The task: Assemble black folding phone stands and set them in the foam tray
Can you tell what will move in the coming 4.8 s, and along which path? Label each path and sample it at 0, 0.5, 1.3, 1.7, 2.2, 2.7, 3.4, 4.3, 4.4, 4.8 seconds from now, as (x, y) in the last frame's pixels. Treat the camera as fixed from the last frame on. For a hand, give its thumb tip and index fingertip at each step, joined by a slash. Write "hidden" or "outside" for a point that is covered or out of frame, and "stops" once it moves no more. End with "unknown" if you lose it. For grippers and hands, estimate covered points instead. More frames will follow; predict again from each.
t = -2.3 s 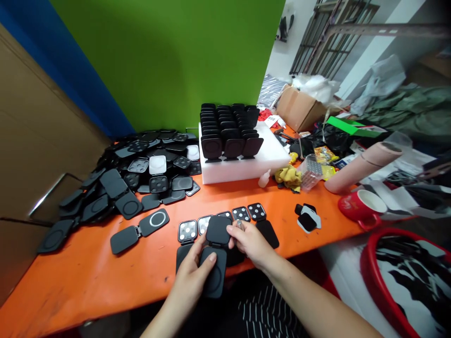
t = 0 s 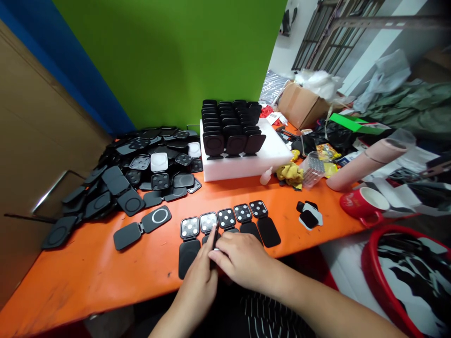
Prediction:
black folding phone stand: (215, 246) (214, 253) (213, 246) (222, 245) (222, 247) (220, 255) (213, 253) (217, 263) (206, 250) (214, 266)
small metal hand tool: hidden (224, 252) (223, 239) hidden hidden hidden hidden (240, 272) (235, 268) (240, 281)
left hand: (216, 261)/(213, 230) (220, 271)/(219, 238) (219, 266)/(219, 238) (216, 266)/(219, 232) (218, 264)/(218, 232) (224, 270)/(218, 237) (217, 258)/(219, 241) (214, 271)/(223, 251) (210, 255)/(213, 245) (214, 271)/(221, 258)
right hand: (212, 253)/(218, 254) (225, 256)/(225, 258) (226, 238)/(225, 251) (219, 253)/(225, 247) (220, 253)/(224, 255) (225, 235)/(223, 251) (222, 240)/(220, 257) (230, 242)/(227, 262) (229, 240)/(220, 259) (227, 255)/(225, 268)

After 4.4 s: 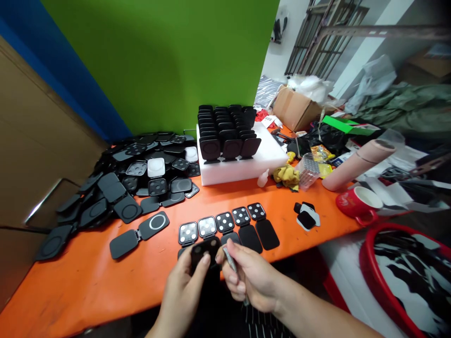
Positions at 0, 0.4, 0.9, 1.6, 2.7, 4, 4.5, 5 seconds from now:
black folding phone stand: (205, 255) (214, 270) (233, 255) (277, 220) stops
black folding stand with white ring: (139, 235) (139, 235) (139, 235) (139, 235) hidden (230, 246) (223, 244) (222, 245)
small metal hand tool: (235, 272) (239, 286) (256, 261) (289, 218) (267, 232) hidden hidden hidden
left hand: (209, 261)/(212, 250) (214, 277)/(220, 263) (230, 241)/(229, 234) (290, 266)/(283, 234) unknown
right hand: (228, 244)/(219, 264) (226, 260)/(225, 273) (247, 261)/(250, 266) (284, 220)/(280, 216) (259, 231)/(253, 225) (233, 240)/(233, 243) (221, 247)/(224, 253) (221, 247)/(227, 246)

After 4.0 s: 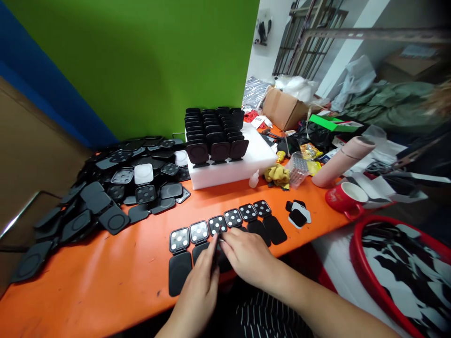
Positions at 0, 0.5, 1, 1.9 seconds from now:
black folding stand with white ring: (219, 252) (212, 251) (210, 252) (216, 242)
left hand: (216, 265)/(215, 236) (213, 270)/(212, 242) (210, 272)/(208, 240) (218, 260)/(214, 238)
right hand: (223, 245)/(224, 248) (211, 253)/(214, 259) (209, 253)/(217, 252) (213, 253)/(220, 259)

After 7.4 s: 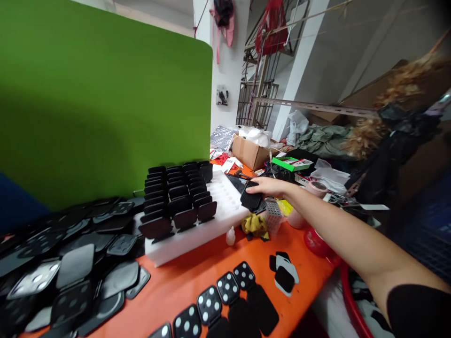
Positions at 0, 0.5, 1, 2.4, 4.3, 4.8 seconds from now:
black folding phone stand: (250, 195) outside outside outside hidden hidden
right hand: (246, 192)/(245, 192) outside outside outside outside outside

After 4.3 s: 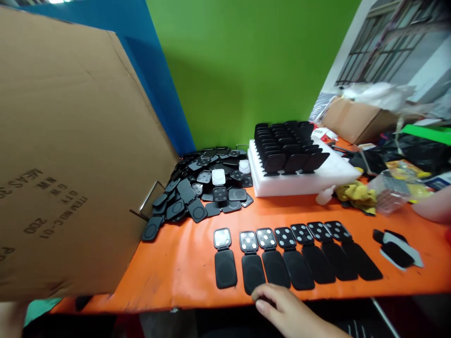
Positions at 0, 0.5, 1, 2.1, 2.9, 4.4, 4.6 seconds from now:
black folding phone stand: hidden hidden hidden (240, 193) (281, 231) (299, 262) (300, 264)
right hand: (261, 303)/(253, 306) (263, 303)/(252, 301) (334, 297)/(324, 302) (369, 319)/(353, 309) unknown

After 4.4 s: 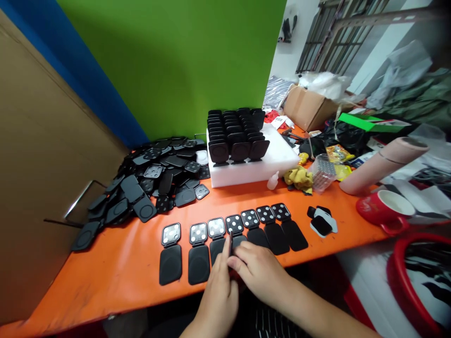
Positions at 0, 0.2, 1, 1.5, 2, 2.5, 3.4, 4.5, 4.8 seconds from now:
black folding phone stand: (231, 252) (232, 253) (233, 261) (227, 264) (229, 269) (230, 276) (240, 278) (249, 279) (213, 268)
small metal hand tool: hidden hidden hidden hidden hidden (235, 279) (257, 283) (266, 285) (248, 274)
left hand: (233, 273)/(227, 241) (234, 275)/(228, 244) (227, 294)/(232, 252) (230, 272)/(230, 248) (221, 284)/(232, 259) (232, 285)/(236, 264) (232, 289)/(244, 265) (246, 290)/(258, 275) (209, 272)/(208, 256)
right hand: (231, 261)/(236, 269) (232, 268)/(238, 274) (238, 255)/(240, 269) (234, 246)/(233, 262) (236, 254)/(242, 273) (235, 270)/(234, 291) (246, 262)/(247, 276) (258, 261)/(253, 276) (245, 261)/(245, 278)

